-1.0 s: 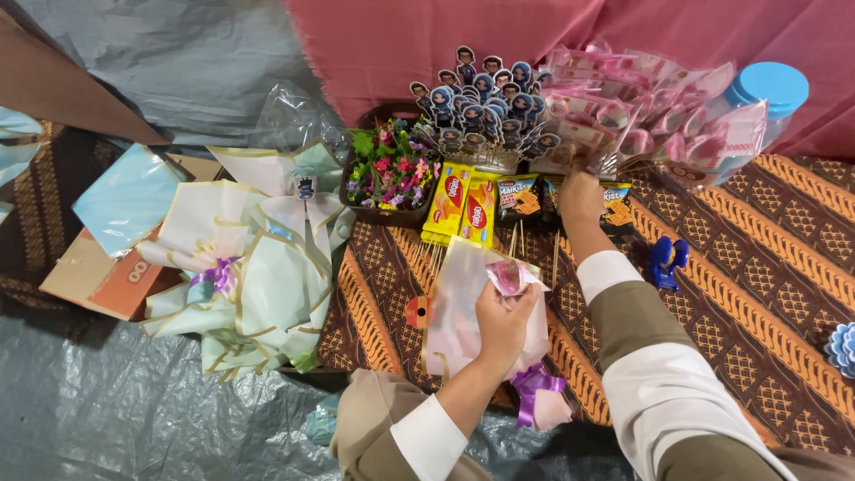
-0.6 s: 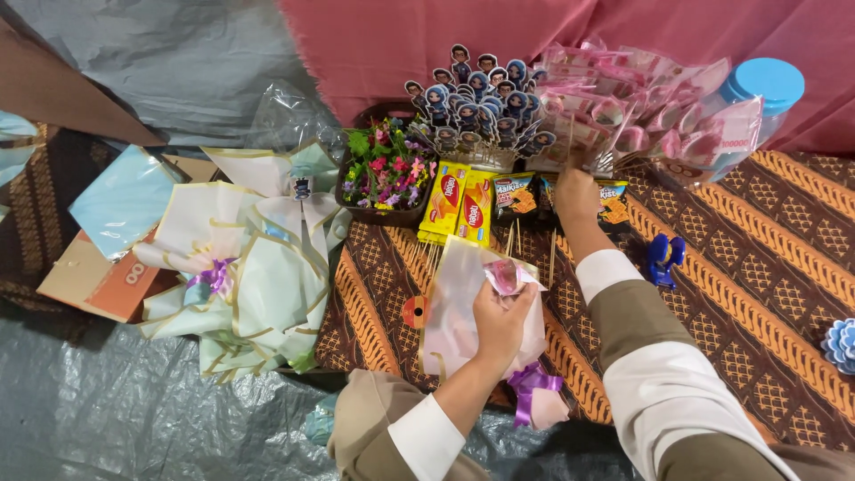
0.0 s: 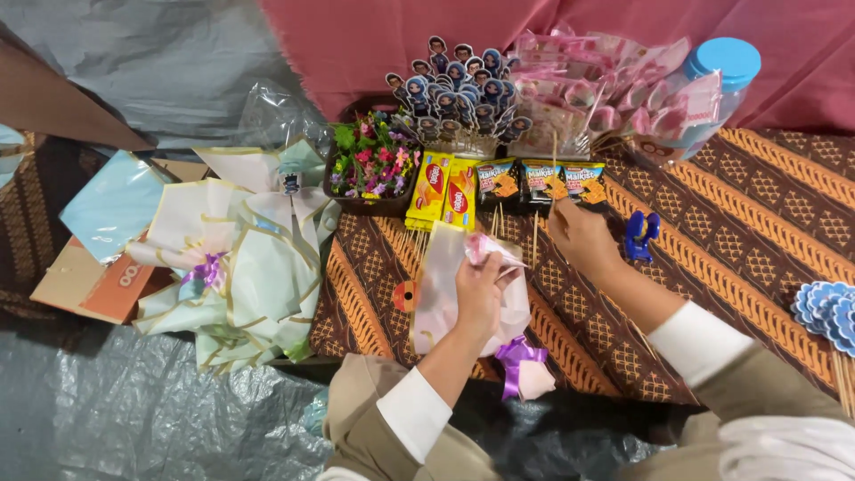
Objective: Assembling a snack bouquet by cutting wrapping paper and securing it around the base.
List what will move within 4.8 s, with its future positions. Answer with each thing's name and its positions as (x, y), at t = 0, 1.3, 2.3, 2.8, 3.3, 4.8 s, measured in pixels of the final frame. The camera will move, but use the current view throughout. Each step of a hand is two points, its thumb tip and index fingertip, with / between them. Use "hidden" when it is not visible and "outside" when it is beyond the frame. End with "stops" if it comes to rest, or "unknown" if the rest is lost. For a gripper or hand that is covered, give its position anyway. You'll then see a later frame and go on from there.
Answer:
pink banknote rolled into a cone: (489, 253) (503, 278) (514, 285) stops
wooden skewer: (554, 171) (568, 324) (569, 317) (574, 326) stops
left hand: (498, 251)/(491, 252) (502, 281)/(499, 304) (525, 295)/(523, 284) (531, 304)/(526, 289) (531, 307)/(524, 295) (545, 307)/(496, 249)
right hand: (549, 216)/(557, 218) (602, 362)/(600, 352) (605, 358)/(602, 348) (605, 361)/(598, 349) (601, 364)/(596, 353) (592, 364)/(593, 362)

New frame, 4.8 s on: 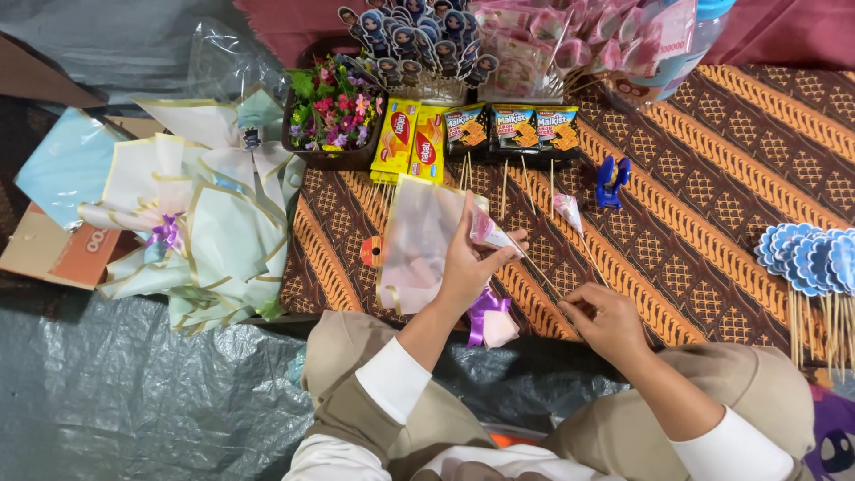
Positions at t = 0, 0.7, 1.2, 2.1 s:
left hand: (515, 249)/(468, 193) (509, 248)/(481, 193) (499, 240)/(488, 212) (508, 251)/(498, 234)

